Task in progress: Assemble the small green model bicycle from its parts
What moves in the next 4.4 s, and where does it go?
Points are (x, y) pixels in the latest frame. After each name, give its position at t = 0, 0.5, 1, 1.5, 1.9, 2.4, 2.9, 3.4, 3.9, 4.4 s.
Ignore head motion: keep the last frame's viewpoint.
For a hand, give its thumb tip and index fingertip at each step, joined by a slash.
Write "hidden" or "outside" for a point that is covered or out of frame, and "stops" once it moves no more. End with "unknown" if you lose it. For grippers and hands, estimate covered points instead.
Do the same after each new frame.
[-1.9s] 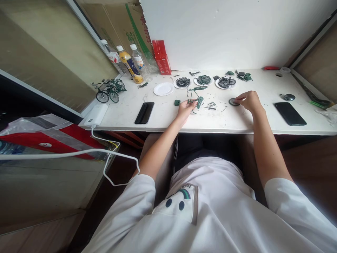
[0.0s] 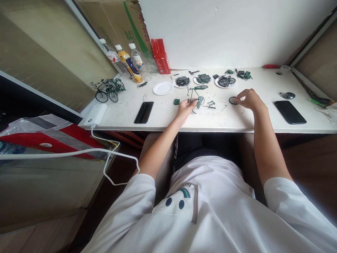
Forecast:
black spoked model wheel: (234, 100) (235, 100) (230, 96) (211, 101) (206, 103) stops
right hand: (233, 101)/(236, 101) (234, 100)/(236, 94) (227, 96)/(228, 87) (206, 101)/(212, 96) (207, 97)/(207, 101) (204, 99)/(204, 98) (203, 101)/(207, 93) (203, 100)/(206, 96) (203, 101)/(208, 97) (203, 102)/(205, 99)

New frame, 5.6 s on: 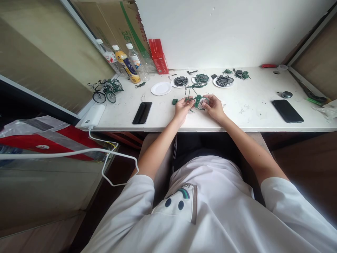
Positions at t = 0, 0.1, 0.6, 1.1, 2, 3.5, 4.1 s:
left hand: (196, 100)/(192, 98) (195, 99)/(192, 98) (197, 104)/(194, 97) stops

